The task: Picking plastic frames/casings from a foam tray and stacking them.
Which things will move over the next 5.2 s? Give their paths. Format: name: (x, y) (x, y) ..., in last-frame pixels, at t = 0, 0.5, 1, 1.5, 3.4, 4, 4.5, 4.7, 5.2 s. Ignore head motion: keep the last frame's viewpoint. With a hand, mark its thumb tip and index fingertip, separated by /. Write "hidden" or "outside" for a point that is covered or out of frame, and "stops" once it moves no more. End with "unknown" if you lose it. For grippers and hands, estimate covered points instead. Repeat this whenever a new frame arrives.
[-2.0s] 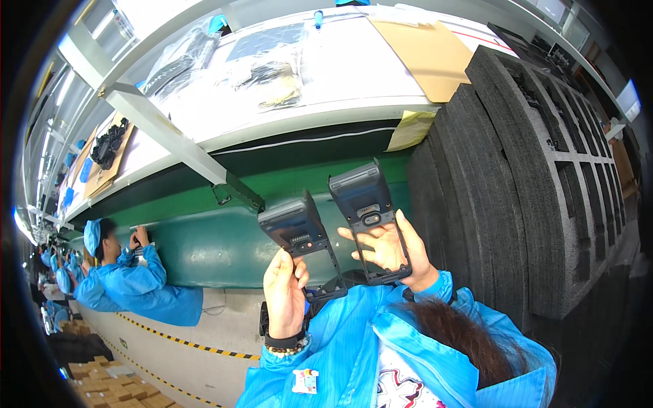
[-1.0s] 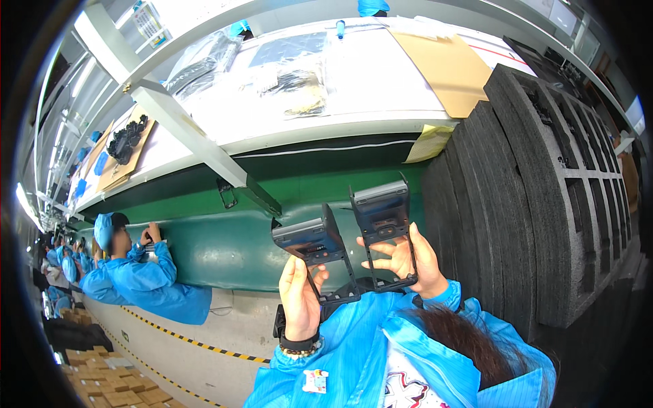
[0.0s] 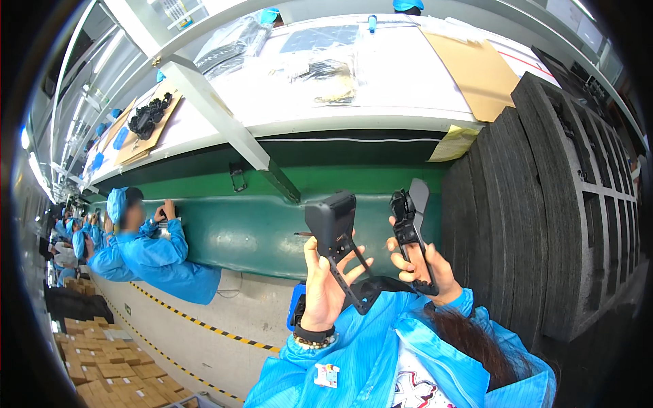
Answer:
black plastic casing: (339, 245) (339, 253) (323, 239) (325, 198) hidden hidden hidden hidden hidden
black plastic casing: (411, 233) (397, 255) (390, 225) (382, 191) hidden hidden hidden hidden hidden
black plastic casing: hidden hidden hidden hidden (591, 154) (591, 154) (596, 125) (600, 142) (628, 208)
left hand: (322, 256)/(325, 232) (350, 289)/(321, 227) (322, 257)/(327, 224) (322, 188)/(319, 189) (549, 133)/(546, 128) (549, 126)/(550, 117) (558, 109)/(558, 99) (563, 123)/(568, 113) (612, 183)/(626, 177)
right hand: (432, 238)/(393, 223) (393, 287)/(387, 233) (385, 267)/(375, 227) (386, 185)/(381, 189) (637, 227)/(636, 226) (634, 230)/(637, 235) (637, 210)/(638, 230) stops

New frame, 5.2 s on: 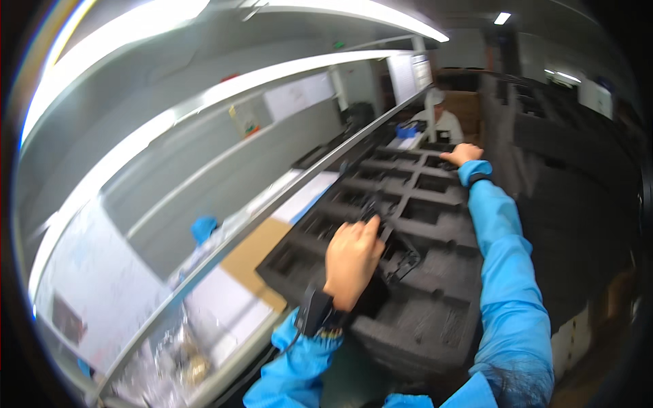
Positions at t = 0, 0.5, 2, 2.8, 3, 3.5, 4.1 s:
black plastic casing: (390, 250) (385, 248) outside outside outside outside outside
black plastic casing: (439, 161) (448, 159) (308, 398) (313, 405) (313, 407) (325, 397) (330, 400)
left hand: (375, 238)/(377, 218) (368, 242)/(371, 224) outside outside outside outside outside
right hand: (442, 155)/(462, 153) (445, 148)/(466, 150) outside (343, 397)/(336, 397) (340, 399)/(333, 400) (339, 393)/(325, 396) (345, 384)/(323, 396)

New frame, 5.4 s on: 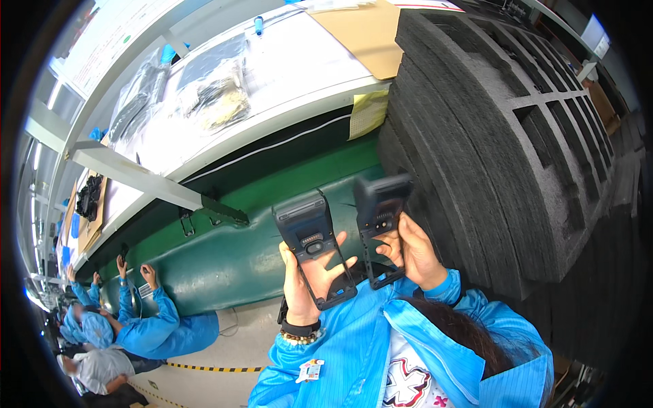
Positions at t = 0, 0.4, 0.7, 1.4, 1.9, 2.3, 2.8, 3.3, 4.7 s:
black plastic casing: (314, 248) (323, 243) (327, 239) (317, 271) (319, 235) (312, 234) (297, 199) hidden hidden
black plastic casing: (383, 224) (393, 225) (384, 227) (363, 263) (369, 222) (355, 218) (337, 179) hidden hidden
left hand: (285, 249)/(302, 224) (307, 252)/(306, 233) (335, 264)/(307, 229) (325, 289)/(297, 257) (316, 247)/(304, 221) (294, 229)/(316, 227) (281, 197)/(280, 193) (270, 183)/(268, 180) (493, 65)/(485, 47)
right hand: (405, 217)/(379, 211) (406, 213)/(364, 216) (387, 258)/(368, 211) (375, 274)/(362, 223) (370, 241)/(361, 212) (370, 199)/(343, 208) (342, 175)/(337, 179) (334, 161)/(343, 154) (538, 74)/(539, 72)

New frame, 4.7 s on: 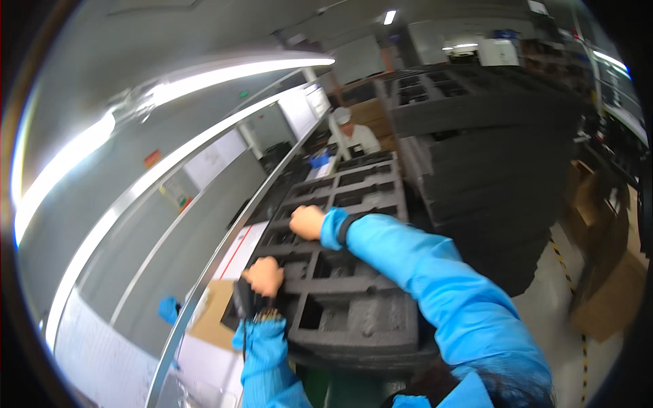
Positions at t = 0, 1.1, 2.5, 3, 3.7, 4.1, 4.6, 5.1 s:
black plastic casing: (289, 269) (263, 262) outside outside outside stops
black plastic casing: (286, 237) (264, 217) (336, 393) outside outside outside outside outside
left hand: (281, 272)/(267, 268) (262, 273)/(251, 261) outside outside outside outside stops
right hand: (302, 230)/(301, 226) (279, 214)/(283, 219) outside outside outside outside outside (346, 407)/outside

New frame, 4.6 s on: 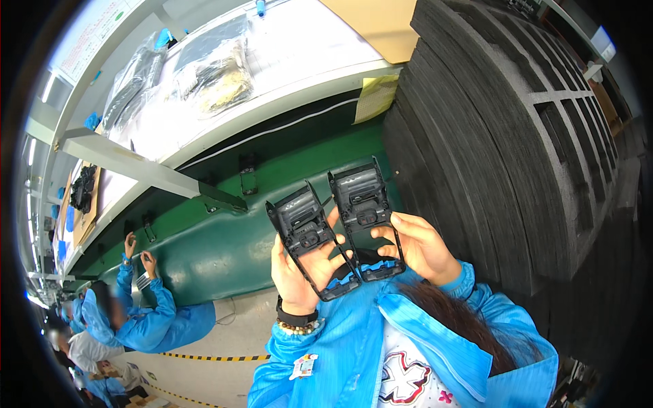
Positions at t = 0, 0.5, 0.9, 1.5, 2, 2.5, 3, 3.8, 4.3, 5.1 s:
black plastic casing: (310, 239) (311, 240) (338, 239) (309, 228) (326, 227) (317, 237) (333, 227) (327, 241) (297, 206) hidden
black plastic casing: (366, 216) (376, 209) (384, 208) (381, 207) (380, 212) (396, 206) (391, 214) (377, 217) (335, 195) hidden
left hand: (277, 233)/(315, 210) (280, 231)/(316, 208) (327, 232)/(343, 220) (294, 233)/(301, 225) (302, 232)/(312, 230) (282, 241)/(315, 213) (335, 255)/(302, 214) (319, 266)/(328, 220) (286, 208)/(281, 198) (252, 168)/(245, 166)
right hand: (396, 214)/(372, 217) (398, 211)/(380, 211) (402, 222)/(371, 214) (408, 197)/(372, 198) (407, 202)/(375, 203) (401, 206)/(372, 203) (387, 249)/(370, 210) (383, 255)/(358, 208) (339, 187)/(332, 193) (316, 166)/(320, 154)

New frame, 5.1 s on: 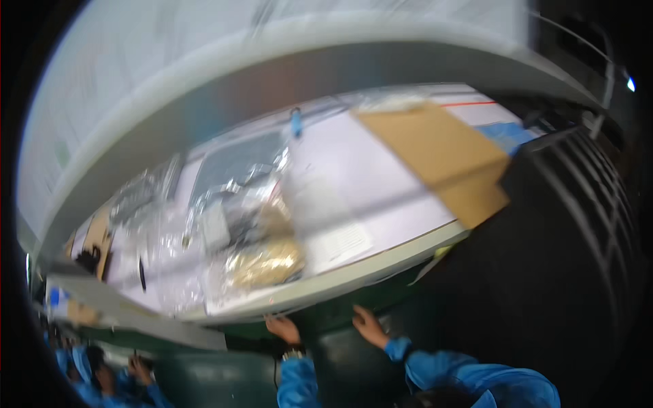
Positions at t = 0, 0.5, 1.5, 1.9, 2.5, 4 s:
black plastic casing: hidden hidden (596, 171) (597, 168) (604, 148) (597, 269)
black plastic casing: hidden hidden (603, 149) (606, 149) (623, 148) (642, 226)
left hand: (286, 302)/(278, 298) (572, 303)/(577, 301) (601, 171)/(593, 167) (601, 166)/(594, 163) (601, 147)/(606, 142) (601, 266)/(594, 223)
right hand: (359, 307)/(363, 294) outside (602, 167)/(600, 166) (601, 157)/(601, 165) (607, 144)/(610, 146) (635, 213)/(636, 209)

